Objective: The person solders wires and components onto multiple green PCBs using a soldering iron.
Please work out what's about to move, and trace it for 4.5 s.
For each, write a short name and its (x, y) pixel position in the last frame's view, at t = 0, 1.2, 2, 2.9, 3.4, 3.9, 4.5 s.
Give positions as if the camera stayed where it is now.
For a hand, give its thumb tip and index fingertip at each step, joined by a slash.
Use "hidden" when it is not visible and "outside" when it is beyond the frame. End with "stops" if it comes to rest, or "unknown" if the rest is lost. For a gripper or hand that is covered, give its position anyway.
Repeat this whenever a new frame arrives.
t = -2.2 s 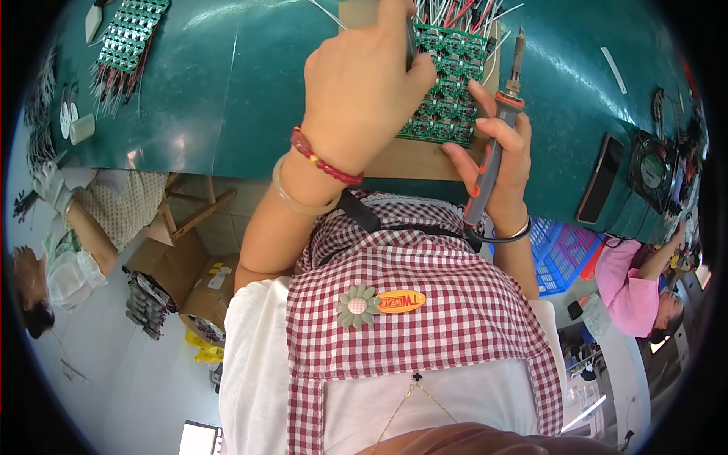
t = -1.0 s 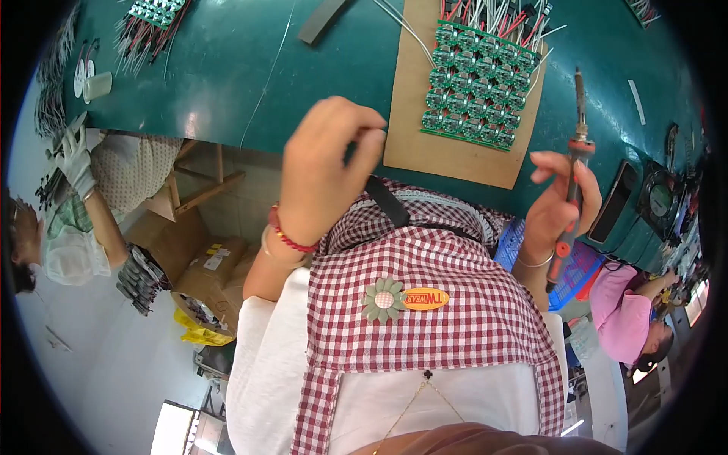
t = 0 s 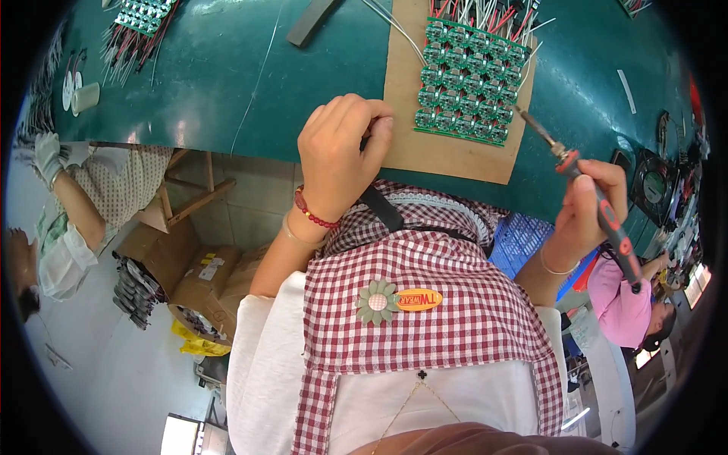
grey and red soldering iron: (585, 184) (613, 182) (602, 175) (600, 170) (595, 162) (547, 137) (516, 139)
left hand: (381, 118)/(382, 117) (461, 335)/(497, 338) (492, 388)/(578, 423) (492, 384)/(589, 423) (477, 391)/(568, 429) (367, 100)/(372, 86) (397, 70)/(406, 38)
right hand: (585, 177)/(587, 164) (627, 201)/(617, 159) (613, 192)/(605, 151) (610, 186)/(600, 149) (592, 173)/(593, 139) (508, 131)/(529, 117) (469, 143)/(500, 126)

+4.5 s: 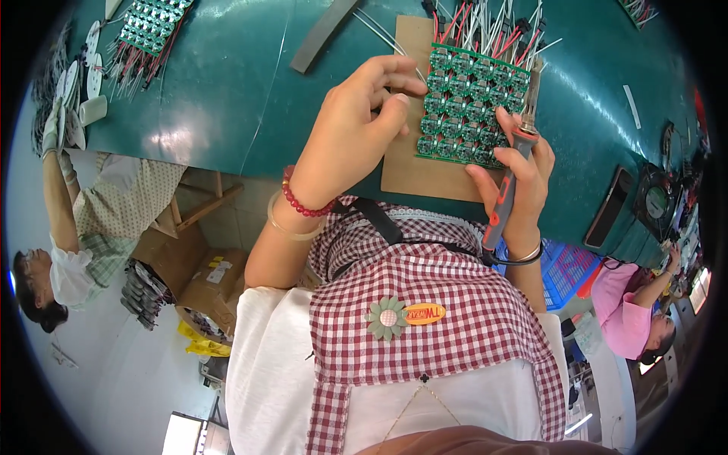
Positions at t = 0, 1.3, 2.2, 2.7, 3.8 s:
grey and red soldering iron: (515, 162) (522, 143) (577, 178) (600, 173) (578, 247)
green PCB panel with wires: (473, 106) (476, 101) (533, 119) (560, 128) (521, 134)
left hand: (400, 97)/(409, 62) (415, 84)/(427, 63) (504, 108)/(519, 92) (548, 109)/(566, 104) (488, 126)/(497, 129)
right hand: (470, 164)/(499, 150) (473, 142)/(508, 123) (527, 156)/(583, 147) (575, 161)/(608, 140) (584, 251)/(578, 216)

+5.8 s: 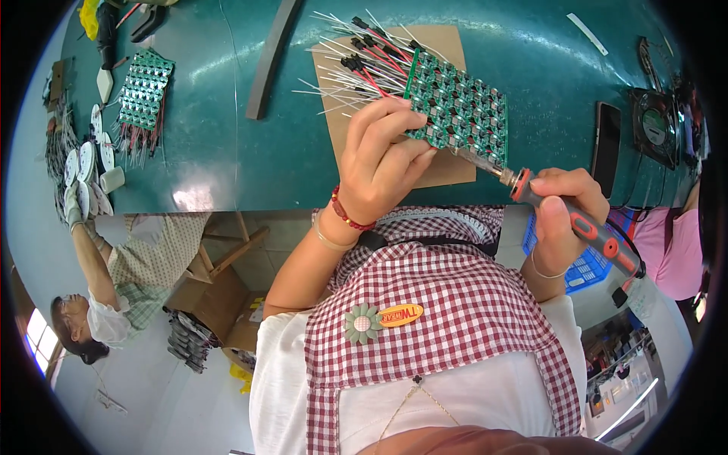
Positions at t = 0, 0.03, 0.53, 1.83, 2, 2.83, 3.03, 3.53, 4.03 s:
grey and red soldering iron: (551, 204) (550, 203) (558, 202) (552, 199) (563, 201) (572, 173) (572, 169) (584, 151) (535, 145)
green PCB panel with wires: (457, 109) (457, 109) (454, 110) (450, 115) (450, 115) (447, 117) (449, 117) (430, 125) (430, 125)
left hand: (424, 146)/(419, 144) (424, 147)/(420, 145) (421, 152)/(419, 150) (422, 163)/(417, 161) (421, 161)/(416, 161) (417, 160)/(411, 156) (417, 160)/(411, 155) (319, 93)/(322, 84) (310, 135)/(307, 131)
right hand: (545, 203)/(539, 182) (545, 204)/(539, 182) (560, 199)/(551, 182) (553, 199)/(544, 182) (567, 200)/(555, 183) (589, 177)/(572, 158) (592, 169)/(573, 151) (606, 156)/(578, 126) (511, 136)/(517, 124)

